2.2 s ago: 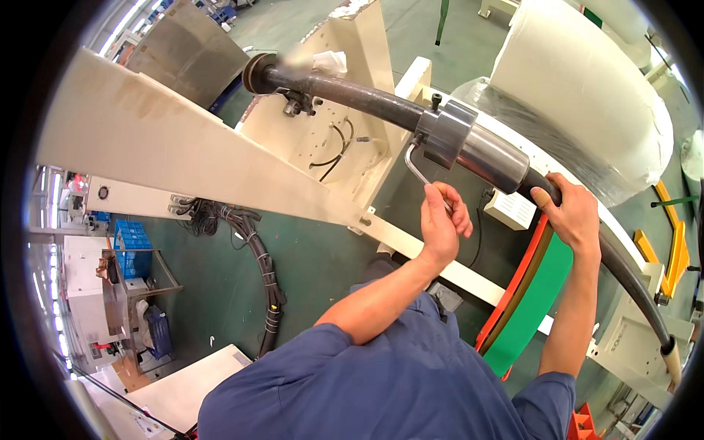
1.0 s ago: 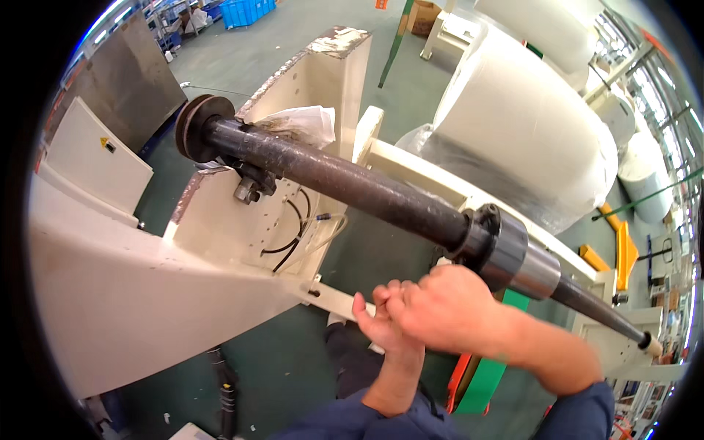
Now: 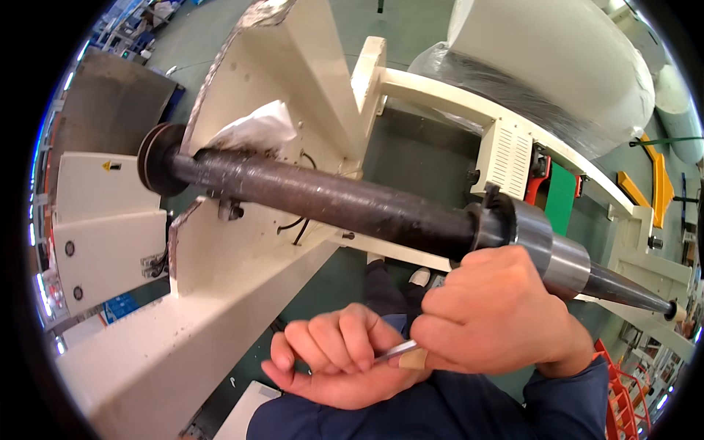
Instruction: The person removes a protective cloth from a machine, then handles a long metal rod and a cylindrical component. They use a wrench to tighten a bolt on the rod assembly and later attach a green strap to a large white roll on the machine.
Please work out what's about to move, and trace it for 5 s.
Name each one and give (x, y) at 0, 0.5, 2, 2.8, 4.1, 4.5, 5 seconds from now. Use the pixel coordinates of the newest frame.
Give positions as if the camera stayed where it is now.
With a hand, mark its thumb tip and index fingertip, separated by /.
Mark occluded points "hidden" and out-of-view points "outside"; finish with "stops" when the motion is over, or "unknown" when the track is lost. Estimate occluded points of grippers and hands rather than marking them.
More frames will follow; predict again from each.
silver L-shaped hex wrench: (396, 351) (367, 317) (488, 128) (464, 132) (449, 138) (441, 143) (443, 163)
left hand: (264, 363)/(286, 361) (224, 283)/(257, 301) (456, 155)/(438, 121) (460, 123)/(434, 114) (445, 135)/(379, 140) (438, 143)/(371, 149) (434, 159)/(390, 140)
right hand: (436, 342)/(458, 333) (383, 331)/(423, 310) (538, 249)/(559, 179) (549, 289)/(584, 228) (547, 282)/(576, 246) (551, 283)/(582, 252) (561, 290)/(583, 250)

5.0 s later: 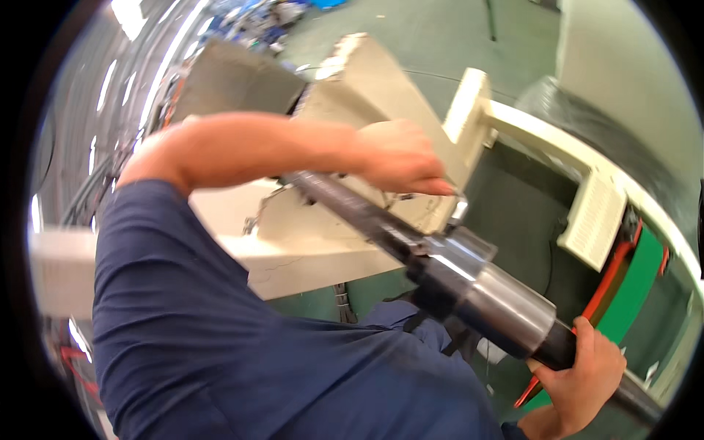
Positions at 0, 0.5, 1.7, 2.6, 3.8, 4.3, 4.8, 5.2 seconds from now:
silver L-shaped hex wrench: (458, 196) (382, 24) (297, 287) (424, 108) hidden hidden hidden hidden
left hand: (447, 192)/(415, 171) (385, 43)/(370, 58) (290, 294)/(295, 291) (415, 101)/(416, 102) (362, 123)/(367, 123) (332, 228)/(334, 225) (266, 325)/(269, 325) (230, 318)/(232, 318)
right hand: (548, 358)/(583, 320) (551, 334)/(590, 297) (300, 279)/(304, 275) (305, 207)/(322, 210) (288, 186)/(292, 190) (258, 222)/(263, 222) (234, 238)/(237, 238) (221, 253)/(225, 253)

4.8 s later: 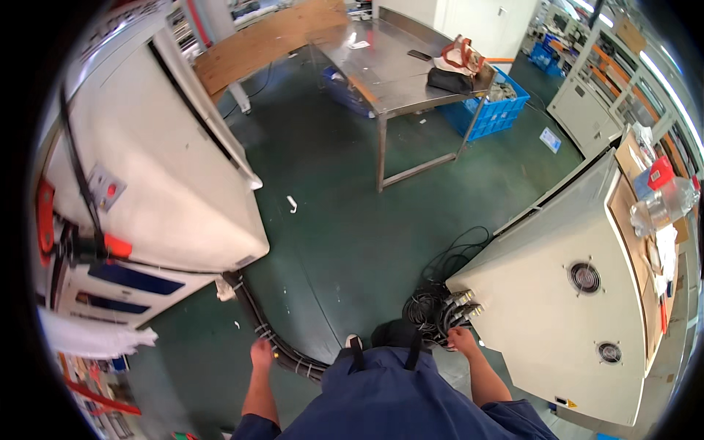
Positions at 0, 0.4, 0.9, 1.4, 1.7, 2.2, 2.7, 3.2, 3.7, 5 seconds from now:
cream canvas bag with rust-colored handles: (462, 60) (462, 60) (462, 60) (455, 59) (450, 52) (460, 57) hidden hidden hidden hidden
left hand: (265, 347)/(266, 348) (313, 213)/(314, 215) (390, 96)/(388, 100) (459, 55)/(443, 53) (442, 47)/(435, 45) (450, 90)/(440, 91) (447, 245)/(449, 250) (445, 298)/(446, 299) (417, 311)/(418, 313) (457, 428)/(458, 423)
right hand: (446, 331)/(444, 331) (455, 239)/(452, 244) (475, 108)/(472, 111) (481, 57)/(479, 55) (475, 58)/(472, 56) (475, 62)/(473, 65) (406, 134)/(400, 137) (350, 191)/(351, 193) (382, 155)/(390, 154) outside

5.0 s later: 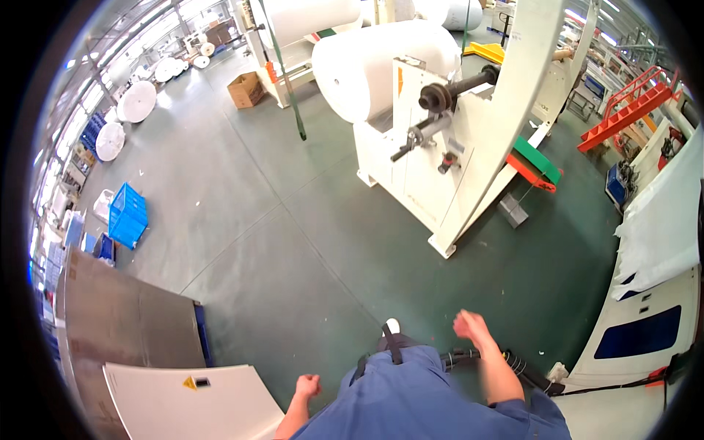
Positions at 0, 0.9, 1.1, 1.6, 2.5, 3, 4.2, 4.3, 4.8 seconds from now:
long dark metal shaft with steel collar: (484, 77) (478, 39) (483, 36) (479, 24) (335, 23) (320, 21) (317, 67) (280, 81) (256, 162)
left hand: (316, 375)/(317, 381) (423, 95)/(430, 109) (430, 97)/(436, 113) (446, 70)/(442, 92) (255, 105)/(269, 125) (257, 123)/(266, 106) (311, 89)/(313, 96) (283, 106)/(285, 111) (198, 143)/(191, 166)
right hand: (464, 314)/(459, 321) (445, 105)/(429, 103) (436, 105)/(427, 106) (452, 82)/(441, 81) (234, 135)/(234, 134) (421, 79)/(415, 94) (267, 115)/(262, 119) (314, 102)/(300, 109) (395, 66)/(389, 70)

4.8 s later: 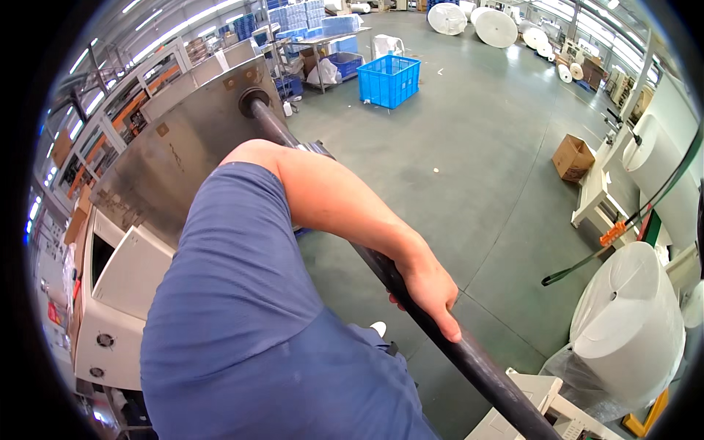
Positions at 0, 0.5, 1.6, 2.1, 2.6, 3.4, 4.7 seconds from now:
long dark metal shaft with steel collar: (468, 357) (446, 356) (427, 341) (413, 287) (411, 232) (393, 189) (438, 206)
left hand: (456, 337)/(415, 317) (465, 274)/(429, 267) (390, 196)/(383, 196) (373, 169)/(370, 172) (361, 133)/(357, 136) (323, 114)/(320, 117) (325, 114)/(322, 117)

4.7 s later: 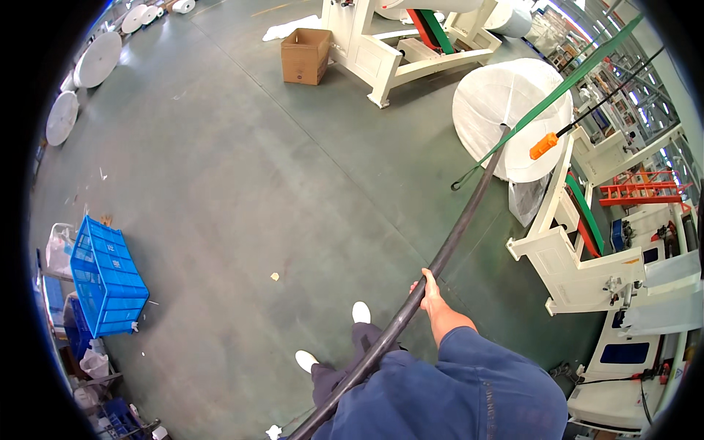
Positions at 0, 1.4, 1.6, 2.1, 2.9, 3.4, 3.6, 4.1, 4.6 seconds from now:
long dark metal shaft with steel collar: (398, 323) (386, 289) (389, 260) (419, 198) (459, 162) (459, 162) (459, 162) (458, 176) (461, 172)
green lifting strap: (533, 112) (533, 112) (533, 112) (533, 112) (533, 112) (479, 89) (447, 74) (387, 49) (355, 44)
left hand: outside (257, 390)/(259, 396) (283, 343)/(285, 351) (373, 240)/(374, 249) (482, 130)/(478, 123) (434, 108)/(429, 115) (400, 94)/(398, 100) (357, 60)/(354, 60) (331, 51)/(330, 51)
right hand: (425, 268)/(419, 280) (425, 244)/(416, 254) (461, 321)/(460, 331) (478, 361)/(470, 368) (450, 328)/(443, 329) (485, 337)/(479, 342) (475, 281)/(467, 286) (379, 276)/(364, 268) (377, 263)/(375, 256)

